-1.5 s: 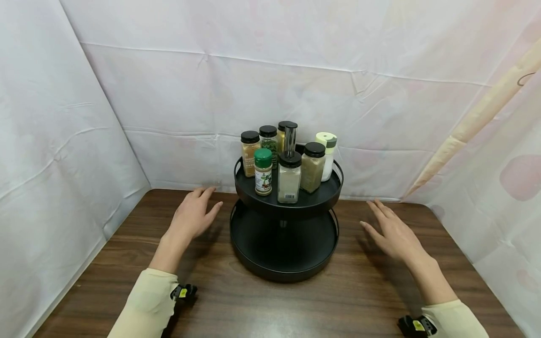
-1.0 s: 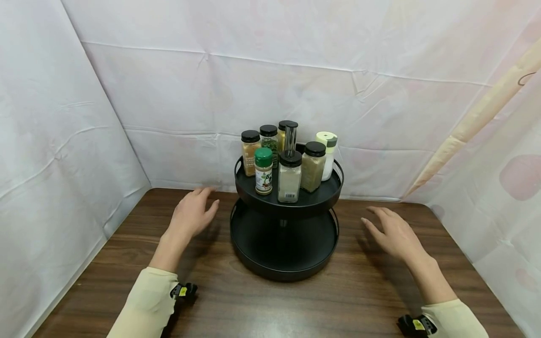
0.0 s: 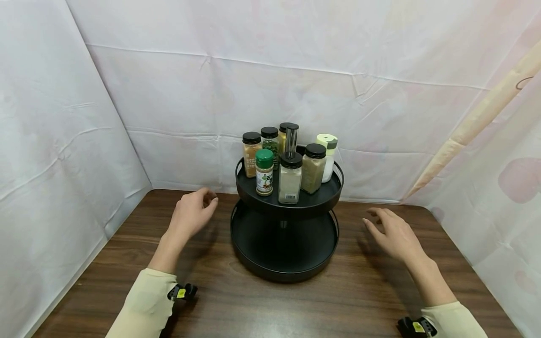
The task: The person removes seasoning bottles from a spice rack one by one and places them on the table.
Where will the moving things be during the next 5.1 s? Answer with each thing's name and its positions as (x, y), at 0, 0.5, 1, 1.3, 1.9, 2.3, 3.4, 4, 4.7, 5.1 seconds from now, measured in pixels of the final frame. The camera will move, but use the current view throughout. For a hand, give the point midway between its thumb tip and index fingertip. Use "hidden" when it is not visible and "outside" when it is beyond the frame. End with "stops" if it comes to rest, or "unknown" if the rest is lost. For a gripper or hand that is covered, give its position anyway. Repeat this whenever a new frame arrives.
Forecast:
left hand: (214, 199) (221, 197) (229, 196) (229, 195) (228, 194) (229, 187) (233, 176) (238, 178) stops

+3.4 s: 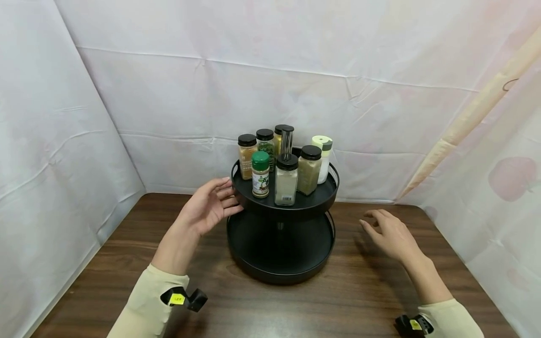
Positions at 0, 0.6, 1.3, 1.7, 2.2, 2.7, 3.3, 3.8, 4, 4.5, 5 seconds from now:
right hand: (363, 220) (363, 221) (361, 221) (362, 219) (363, 216) (362, 214) (361, 213) (359, 213) (360, 213) (360, 210) (362, 209)

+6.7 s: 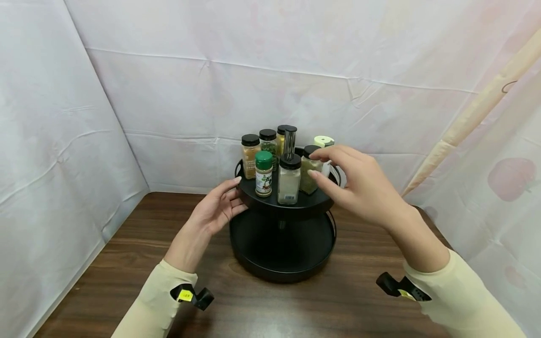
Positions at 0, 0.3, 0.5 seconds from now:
right hand: (310, 167) (296, 161) (287, 160)

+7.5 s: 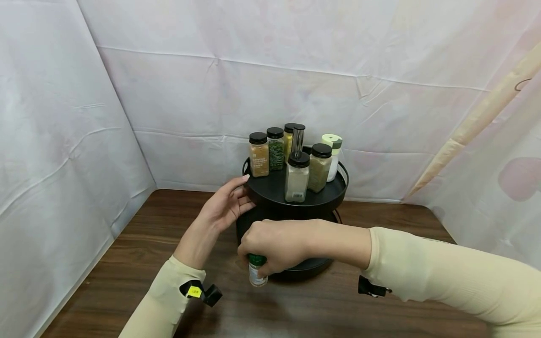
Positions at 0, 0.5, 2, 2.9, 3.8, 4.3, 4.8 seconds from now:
small green-capped seasoning bottle: (258, 269) (259, 278) (252, 287) (251, 290) (253, 287) stops
right hand: (250, 275) (252, 284) (247, 290) (245, 298) (240, 289) (254, 277) (267, 260)

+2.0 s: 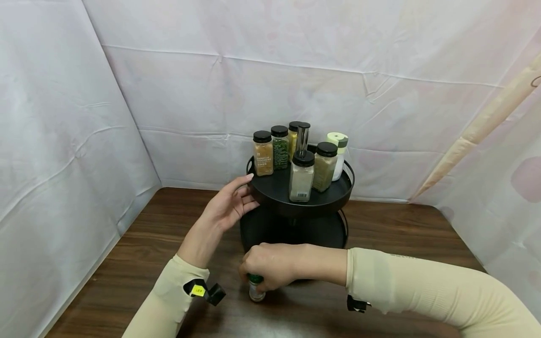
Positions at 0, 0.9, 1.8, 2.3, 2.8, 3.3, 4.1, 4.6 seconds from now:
left hand: (253, 177) (252, 176) (252, 177) (252, 177) (251, 177) (252, 177) (269, 189) (266, 187)
right hand: (250, 290) (248, 298) (244, 290) (257, 277) (271, 261) (286, 253) (313, 232) (339, 223)

